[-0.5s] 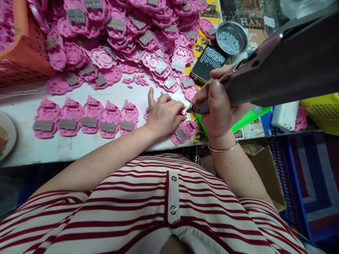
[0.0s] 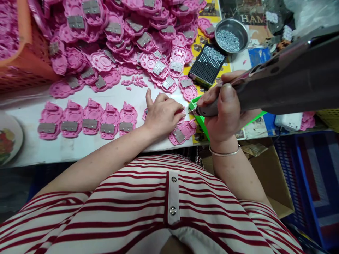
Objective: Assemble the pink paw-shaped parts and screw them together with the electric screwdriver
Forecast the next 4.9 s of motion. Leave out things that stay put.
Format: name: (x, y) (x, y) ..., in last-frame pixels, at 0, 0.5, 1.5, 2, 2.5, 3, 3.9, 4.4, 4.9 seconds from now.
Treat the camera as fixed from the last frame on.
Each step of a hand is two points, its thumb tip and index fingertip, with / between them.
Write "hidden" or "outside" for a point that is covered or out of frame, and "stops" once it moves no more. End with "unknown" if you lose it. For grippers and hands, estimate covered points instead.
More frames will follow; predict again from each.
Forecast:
grey electric screwdriver: (270, 86) (276, 89) (286, 117) (286, 117) (286, 117) (286, 117) (286, 117) (286, 117) hidden
pink paw-shaped part with metal plate: (176, 116) (178, 116) (169, 119) (170, 118) stops
left hand: (183, 112)/(184, 112) (185, 112)/(183, 107) (168, 125)/(169, 119) (170, 124)/(166, 119) (169, 125)/(168, 119) (170, 124)/(167, 120) (175, 118)/(179, 109) (178, 119)/(179, 116) (178, 123)/(179, 114)
right hand: (222, 88)/(221, 81) (228, 88)/(229, 77) (181, 123)/(179, 113) (176, 113)/(178, 108) (179, 117)/(178, 111) (178, 118)/(177, 109) (187, 116)/(182, 108) unknown

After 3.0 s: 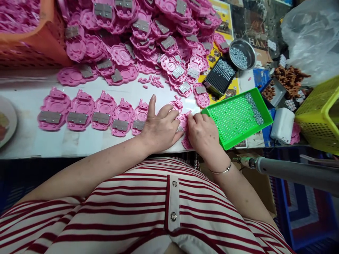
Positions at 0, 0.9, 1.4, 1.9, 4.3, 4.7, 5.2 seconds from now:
grey electric screwdriver: (297, 171) (297, 171) (297, 171) hidden (282, 92) (279, 90) (276, 86)
left hand: (183, 129)/(179, 124) (189, 123)/(192, 115) (190, 124)/(191, 121) (190, 128)/(190, 120) (188, 127)/(191, 120) stops
right hand: (190, 123)/(188, 114) (202, 123)/(197, 115) unknown

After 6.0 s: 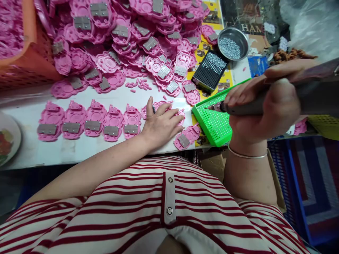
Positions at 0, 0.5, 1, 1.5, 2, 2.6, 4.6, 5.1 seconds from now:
grey electric screwdriver: (283, 95) (288, 98) (279, 95) (270, 93) (247, 71) (243, 69) hidden (258, 66)
pink paw-shaped part with metal plate: (157, 109) (169, 110) (167, 109) (170, 107) (166, 106) (163, 105) (164, 108) (167, 109)
left hand: (183, 125)/(185, 119) (168, 111)/(170, 105) (165, 111)/(166, 105) (174, 111)/(176, 102) (177, 108)/(177, 106) (178, 108)/(179, 102) (177, 112)/(174, 108) (178, 114)/(175, 107)
right hand: (279, 81)/(267, 75) (254, 92)/(249, 84) (240, 94)/(237, 87) (269, 73)/(256, 74) (200, 82)/(201, 72) (204, 74)/(200, 67) unknown

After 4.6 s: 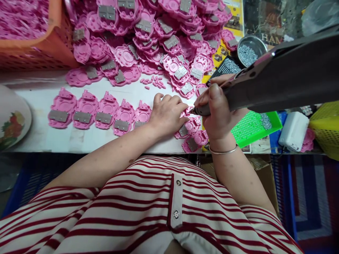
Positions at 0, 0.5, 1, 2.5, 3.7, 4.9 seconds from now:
grey electric screwdriver: hidden (294, 86) (317, 110) (303, 123) (278, 74) (281, 71)
left hand: (187, 116)/(185, 110) (188, 117)/(185, 110) (191, 119)/(189, 112) (195, 116)/(194, 118) (186, 113)/(186, 117) (186, 114)/(186, 117)

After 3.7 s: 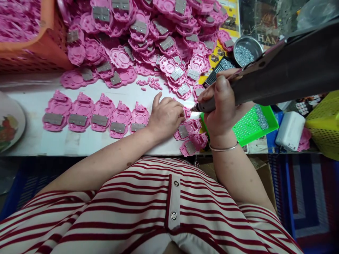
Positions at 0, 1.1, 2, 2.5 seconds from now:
grey electric screwdriver: (270, 76) (273, 73) (301, 119) outside
left hand: (183, 114)/(183, 118) (183, 115)/(183, 117) (190, 124)/(185, 125) (191, 132)/(190, 123)
right hand: (218, 77)/(216, 74) (213, 81)/(208, 79) (263, 107)/(249, 102) (308, 139)/(302, 132)

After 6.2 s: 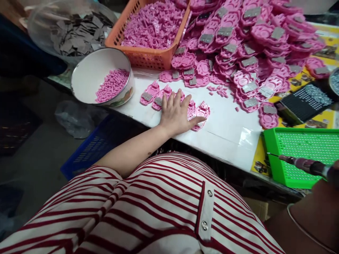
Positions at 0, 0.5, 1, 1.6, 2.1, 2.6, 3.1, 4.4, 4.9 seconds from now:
pink paw-shaped part with metal plate: (200, 116) (206, 117) (260, 153) (294, 164) (290, 162) (292, 163) (293, 168) (298, 170) (294, 167)
pink paw-shaped part with metal plate: (189, 110) (191, 111) (228, 135) (240, 138) stops
pink paw-shaped part with metal plate: (175, 103) (180, 103) (232, 122) (246, 125) stops
left hand: (206, 121)/(190, 96) (204, 121)/(191, 99) (231, 155)/(234, 127) (252, 175)/(253, 156) (250, 166)/(251, 159) (251, 166)/(253, 159) (248, 165)/(255, 159) (248, 166)/(250, 160) (248, 166)/(247, 161)

